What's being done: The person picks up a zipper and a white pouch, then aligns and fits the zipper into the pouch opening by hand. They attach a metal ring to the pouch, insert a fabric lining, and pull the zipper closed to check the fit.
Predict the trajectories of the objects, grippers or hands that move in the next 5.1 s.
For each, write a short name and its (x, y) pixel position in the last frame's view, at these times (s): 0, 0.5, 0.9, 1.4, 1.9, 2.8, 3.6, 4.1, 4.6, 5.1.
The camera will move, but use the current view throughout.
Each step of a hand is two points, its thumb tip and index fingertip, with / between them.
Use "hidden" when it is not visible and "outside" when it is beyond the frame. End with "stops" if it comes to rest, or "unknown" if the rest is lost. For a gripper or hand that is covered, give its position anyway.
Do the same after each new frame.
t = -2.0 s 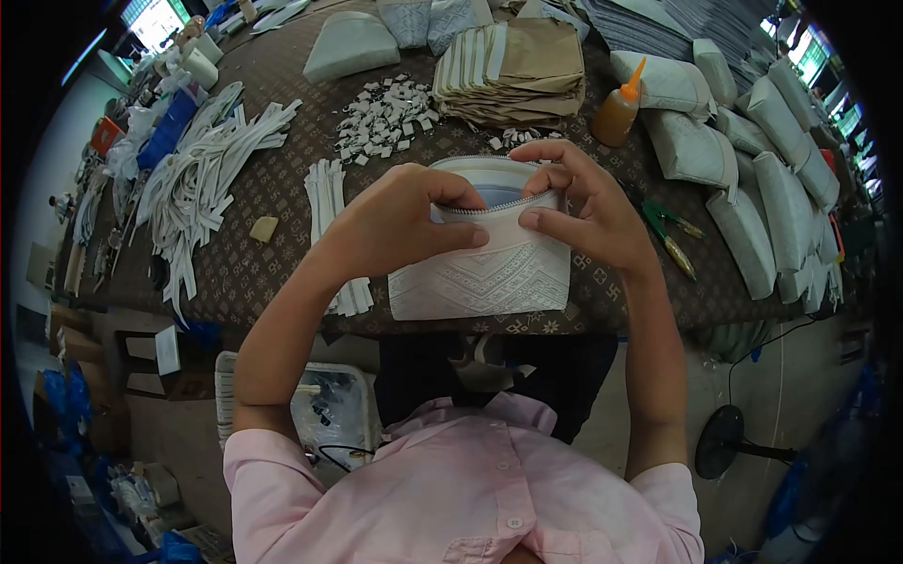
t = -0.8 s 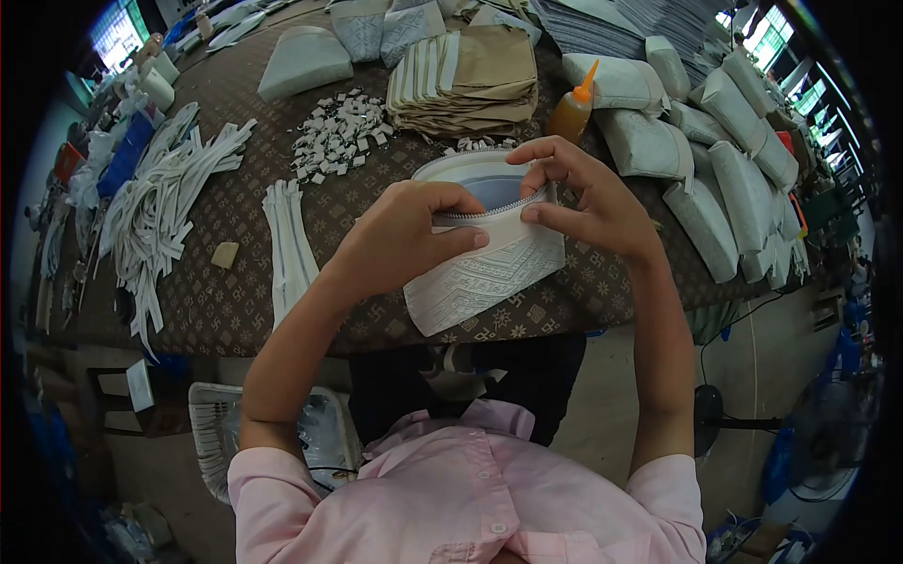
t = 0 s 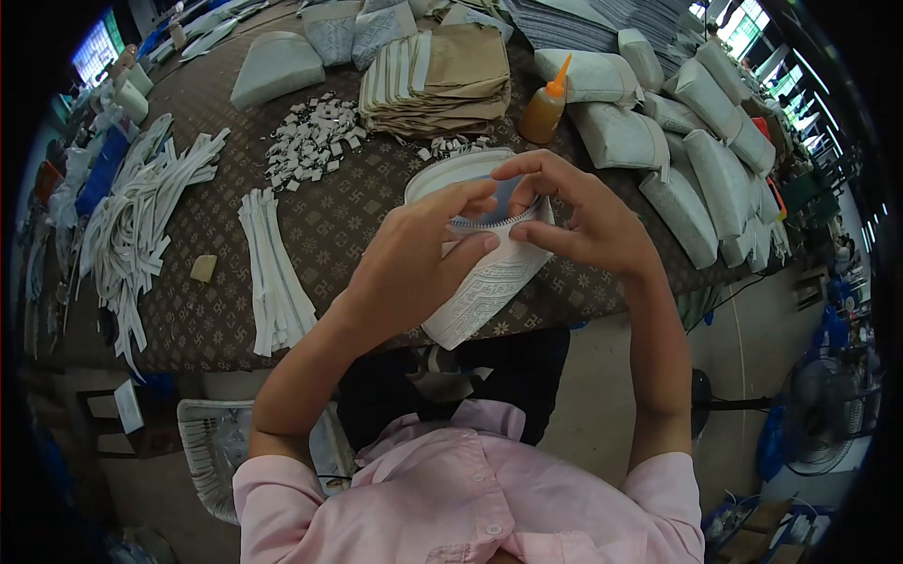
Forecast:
white zippered pouch: (483, 254) (468, 257) (465, 260) (464, 261) (464, 260) (449, 265) (442, 260) (439, 262) (446, 267) (459, 270)
left hand: (496, 234)/(494, 217) (454, 223)/(456, 218) (459, 228)/(462, 229) (459, 234)/(463, 235) (461, 237)/(466, 240) (424, 246)/(438, 236) (410, 252)/(432, 240) (414, 256)/(434, 244) (433, 262)/(433, 243) (448, 276)/(445, 260)
right hand: (520, 239)/(500, 176) (521, 238)/(499, 173) (519, 236)/(498, 174) (516, 237)/(500, 176) (520, 238)/(499, 177) (502, 255)/(485, 197) (498, 251)/(484, 198) (497, 253)/(486, 199) (479, 259)/(474, 237) (483, 266)/(487, 252)

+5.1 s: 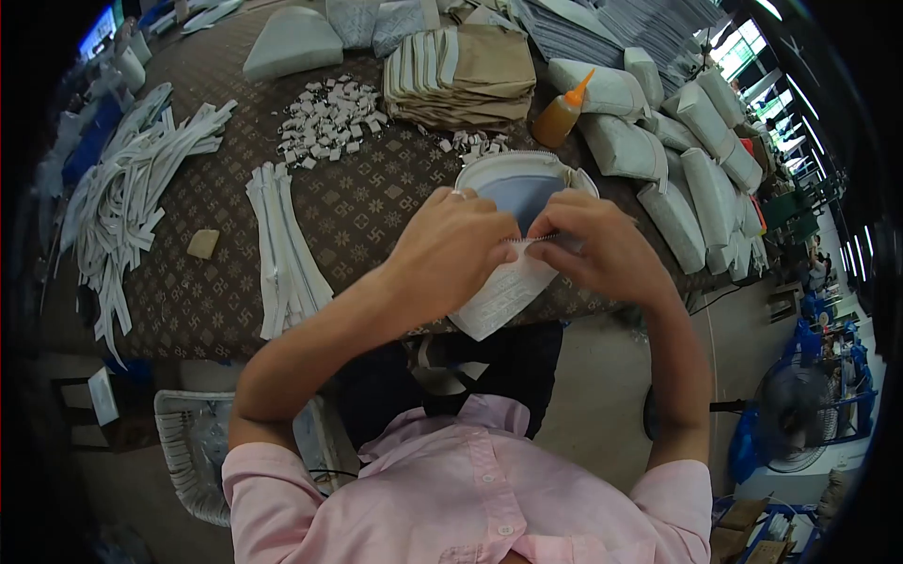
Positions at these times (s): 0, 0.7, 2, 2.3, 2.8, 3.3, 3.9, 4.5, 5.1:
white zippered pouch: (516, 254) (518, 212) (453, 171) (429, 184) (433, 220) (475, 213) (451, 204) (418, 222) (414, 209)
metal ring with white tab: hidden hidden hidden hidden hidden (522, 190) (538, 181) (432, 159) (412, 168)
left hand: (507, 258)/(503, 244) (492, 281)/(485, 262) (498, 235)/(487, 191) (476, 269)/(451, 203) (489, 193)/(467, 179) (464, 267)/(471, 218) (457, 245)/(452, 226) (407, 216)/(400, 202) (417, 186)/(407, 194)
right hand: (541, 251)/(544, 238) (531, 262)/(536, 254) (501, 175)/(506, 158) (499, 165)/(502, 151) (512, 188)/(505, 170) (525, 192)/(523, 185) (539, 188)/(530, 166) (438, 158)/(425, 149) (423, 168)/(418, 156)

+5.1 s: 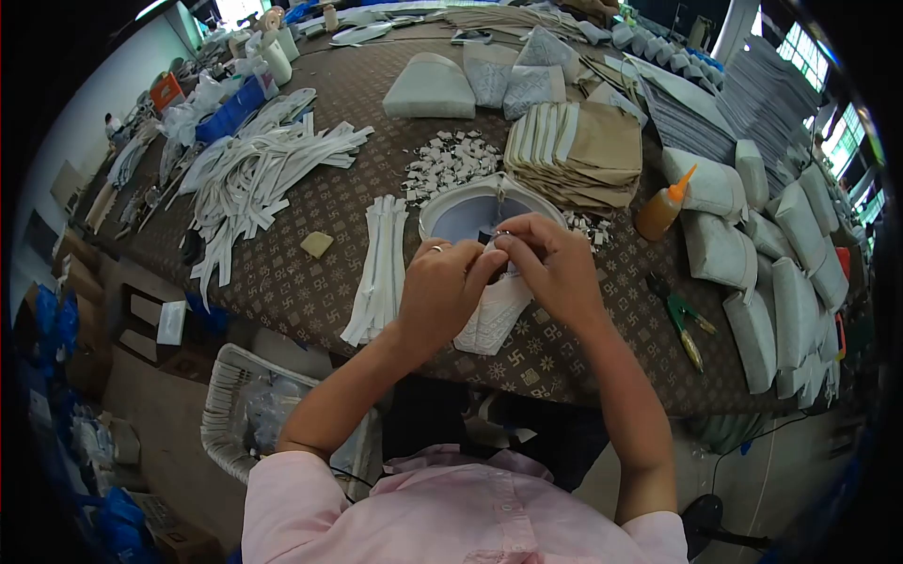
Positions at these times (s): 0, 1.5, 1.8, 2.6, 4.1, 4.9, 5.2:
metal ring with white tab: (498, 240) (494, 268) (490, 251) (497, 246) (488, 272) (496, 288) (496, 293)
left hand: (497, 257)/(490, 261) (495, 304)/(474, 274) (497, 291)/(473, 274) (503, 292)/(483, 250) (493, 296)/(475, 278) (487, 308)/(475, 295) (484, 313)/(462, 298)
right hand: (506, 242)/(506, 230) (499, 263)/(498, 263) (498, 248)/(495, 248) (506, 250)/(497, 236) (492, 276)/(487, 269) (505, 298)/(506, 280) (502, 309)/(514, 297)

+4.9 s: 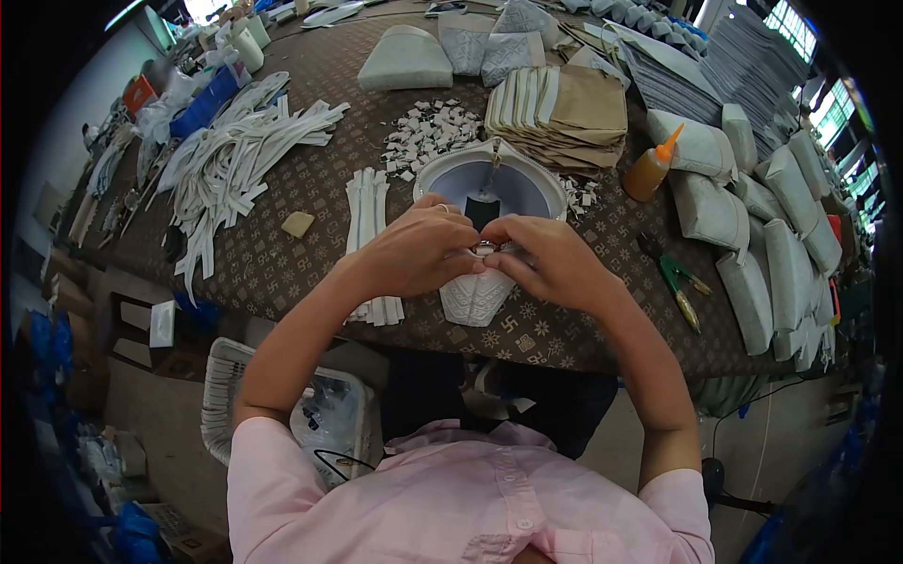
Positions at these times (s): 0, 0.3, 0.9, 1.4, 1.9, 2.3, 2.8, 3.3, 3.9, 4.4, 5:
white zippered pouch: (484, 237) (487, 230) (494, 235) (520, 237) (519, 216) (498, 222) (489, 227) (514, 219) (538, 237) (524, 240) (526, 244)
metal ring with white tab: (484, 250) (484, 256) (468, 244) (492, 187) (513, 137) (486, 142) (465, 146) (522, 138) (540, 157) (522, 157) (528, 158)
metal ring with white tab: hidden hidden hidden hidden hidden hidden (587, 211) (597, 241) (610, 194) (554, 177) (538, 208)
left hand: (476, 271)/(463, 260) (473, 277)/(449, 263) (471, 248)/(448, 217) (562, 229)/(520, 207) (516, 239)/(520, 219) (500, 229)/(494, 206) (469, 236)/(462, 223) (475, 225)/(495, 206) (522, 258)/(534, 250) (514, 255)/(527, 249) (519, 254)/(522, 191)
right hand: (494, 260)/(494, 241) (492, 271)/(504, 259) (508, 268)/(528, 250) (437, 266)/(452, 251) (577, 220)/(583, 211) (579, 221)/(581, 218) (586, 235)/(588, 221) (596, 264)/(593, 251) (623, 202)/(611, 174) (556, 187)/(548, 181) (539, 211)/(534, 214)

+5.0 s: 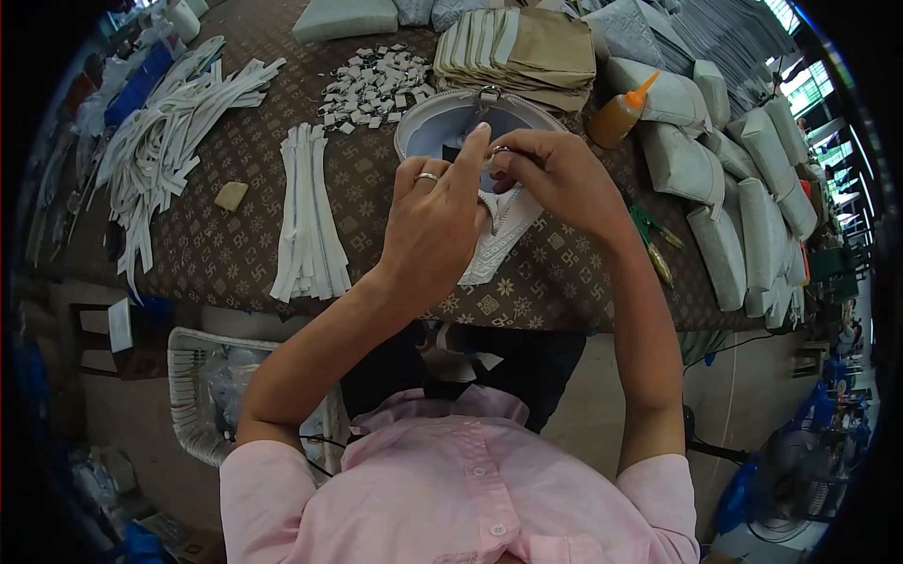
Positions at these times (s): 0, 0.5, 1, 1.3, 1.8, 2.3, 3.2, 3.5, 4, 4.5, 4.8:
metal ring with white tab: (488, 96) (501, 97) (509, 99) (507, 98) (514, 101) (520, 102) (522, 95) (517, 94) (486, 97) stops
metal ring with white tab: (499, 155) (492, 172) (494, 179) (493, 182) (499, 191) (507, 195) (515, 222) (512, 203) (491, 202) stops
left hand: (478, 209)/(482, 134) (478, 215)/(486, 209) (472, 212)/(483, 208) (474, 211)/(482, 205) (476, 209)/(481, 187) (485, 217)/(493, 204) (475, 215)/(470, 189) (476, 214)/(481, 188) (452, 55)/(454, 48) (503, 50)/(511, 45) (510, 51)/(524, 44)
right hand: (501, 159)/(494, 161) (495, 173)/(504, 179) (504, 181)/(504, 180) (503, 186)/(502, 184) (517, 220)/(506, 187) (524, 214)/(516, 189) (533, 237)/(527, 218) (546, 230)/(532, 199) (535, 69)/(532, 50) (508, 32)/(529, 43) (526, 49)/(536, 44)

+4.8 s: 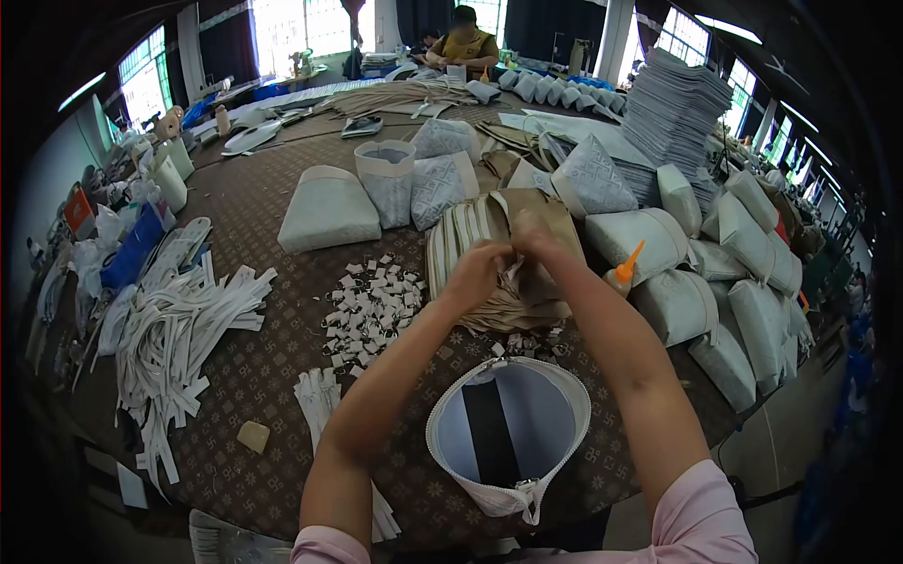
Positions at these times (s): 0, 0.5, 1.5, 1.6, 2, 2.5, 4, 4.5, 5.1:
white zippered pouch: (508, 439) (508, 439) (508, 439) (508, 439) (508, 439) (508, 439) (509, 458) (503, 454) (499, 455)
metal ring with white tab: (526, 486) (526, 486) (526, 486) (526, 486) (526, 486) (526, 486) (547, 478) (538, 462) (534, 463)
tan fabric lining: (540, 230) (544, 235) (700, 262) (691, 277) (690, 337) (651, 339) (528, 436) (518, 421) (516, 420)
left hand: (503, 269)/(514, 255) (488, 270)/(509, 257) (491, 226)/(491, 235) (585, 221)/(611, 253) (676, 292)/(646, 261) (540, 365)/(545, 350) (497, 409)/(480, 406) (500, 387)/(483, 377) (502, 379)/(482, 373)
right hand: (510, 239)/(517, 230) (534, 233)/(540, 241) (766, 266)/(753, 227) (765, 293)/(747, 246) (759, 328)/(752, 289) (714, 341)/(702, 314) (518, 413)/(553, 399) (519, 370)/(533, 356) (517, 366)/(526, 355)

